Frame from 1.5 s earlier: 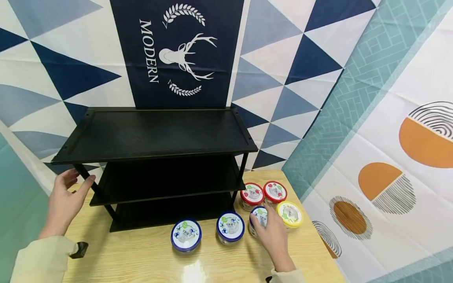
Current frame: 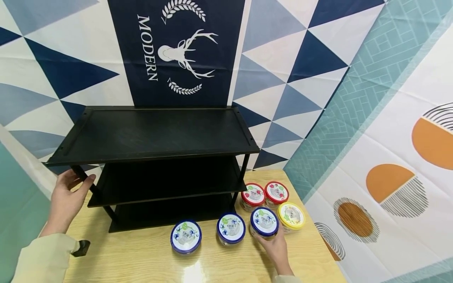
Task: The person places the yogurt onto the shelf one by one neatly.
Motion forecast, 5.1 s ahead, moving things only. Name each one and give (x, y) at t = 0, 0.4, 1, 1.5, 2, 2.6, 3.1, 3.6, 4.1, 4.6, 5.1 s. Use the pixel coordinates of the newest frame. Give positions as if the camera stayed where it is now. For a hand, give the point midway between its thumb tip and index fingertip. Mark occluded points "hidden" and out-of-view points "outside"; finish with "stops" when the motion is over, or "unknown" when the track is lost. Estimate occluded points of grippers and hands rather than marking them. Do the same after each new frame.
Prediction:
blue-lidded yogurt cup: (263, 223) (264, 224) (264, 223) (264, 223) (264, 223) (265, 223) (265, 221) (266, 218) (266, 216) stops
right hand: (274, 226) (272, 228) (272, 225) (272, 226) (272, 225) (273, 227) (273, 223) (275, 221) (274, 219) (274, 217) (272, 215)

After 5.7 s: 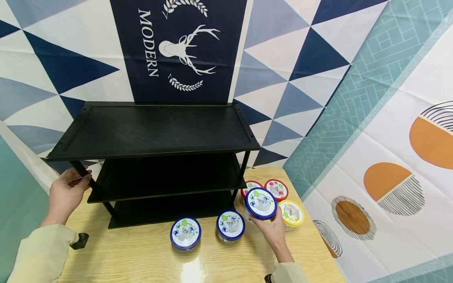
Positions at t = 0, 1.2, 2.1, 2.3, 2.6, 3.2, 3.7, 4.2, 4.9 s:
blue-lidded yogurt cup: (260, 206) (242, 202) (222, 194) (220, 193) (213, 191) (205, 186) (196, 181) (189, 178) (187, 178)
right hand: (269, 208) (251, 204) (231, 195) (229, 194) (223, 191) (214, 186) (205, 181) (199, 178) (196, 178)

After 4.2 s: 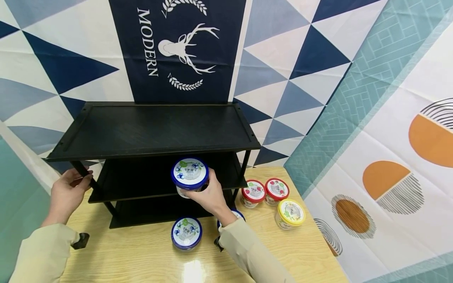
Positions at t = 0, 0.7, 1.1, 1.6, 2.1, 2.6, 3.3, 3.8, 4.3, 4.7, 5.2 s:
blue-lidded yogurt cup: (190, 178) (188, 177) (185, 176) (183, 176) (181, 174) (175, 173) (170, 172) (166, 171) (159, 170) (152, 170) (144, 170)
right hand: (200, 178) (197, 177) (195, 176) (194, 176) (190, 174) (185, 173) (179, 171) (176, 170) (168, 169) (161, 168) (154, 168)

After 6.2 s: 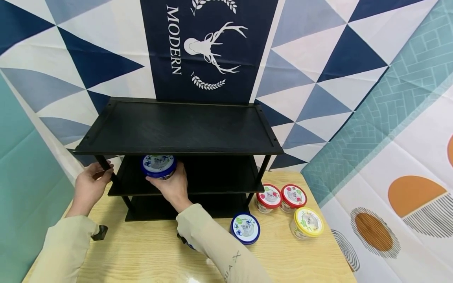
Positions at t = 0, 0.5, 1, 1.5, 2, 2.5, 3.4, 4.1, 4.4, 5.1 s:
right hand: (169, 167) (169, 167) (174, 171) (194, 174) (223, 181) (241, 193) (260, 219) (260, 233) (257, 236) (253, 234)

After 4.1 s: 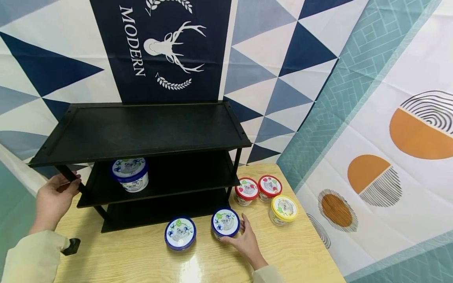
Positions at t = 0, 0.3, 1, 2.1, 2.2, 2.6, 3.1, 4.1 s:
blue-lidded yogurt cup: (225, 223) (225, 224) (226, 223) (226, 222) (227, 221) (225, 217) (225, 211) (220, 202)
right hand: (240, 225) (238, 228) (234, 227) (234, 225) (234, 223) (234, 218) (233, 212) (228, 201)

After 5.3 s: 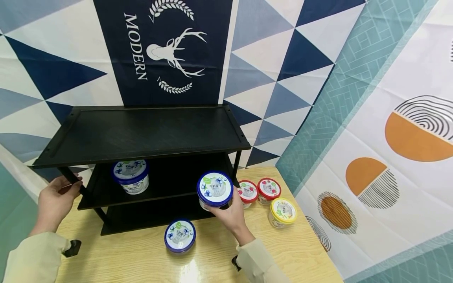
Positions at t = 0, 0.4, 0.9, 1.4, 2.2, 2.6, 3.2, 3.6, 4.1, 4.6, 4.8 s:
blue-lidded yogurt cup: (215, 192) (214, 188) (212, 185) (211, 182) (209, 176) (207, 174) (201, 173) (197, 172) (193, 172) (189, 172) (188, 171)
right hand: (223, 193) (221, 190) (221, 187) (219, 184) (218, 177) (215, 176) (210, 174) (206, 172) (201, 171) (198, 171) (197, 172)

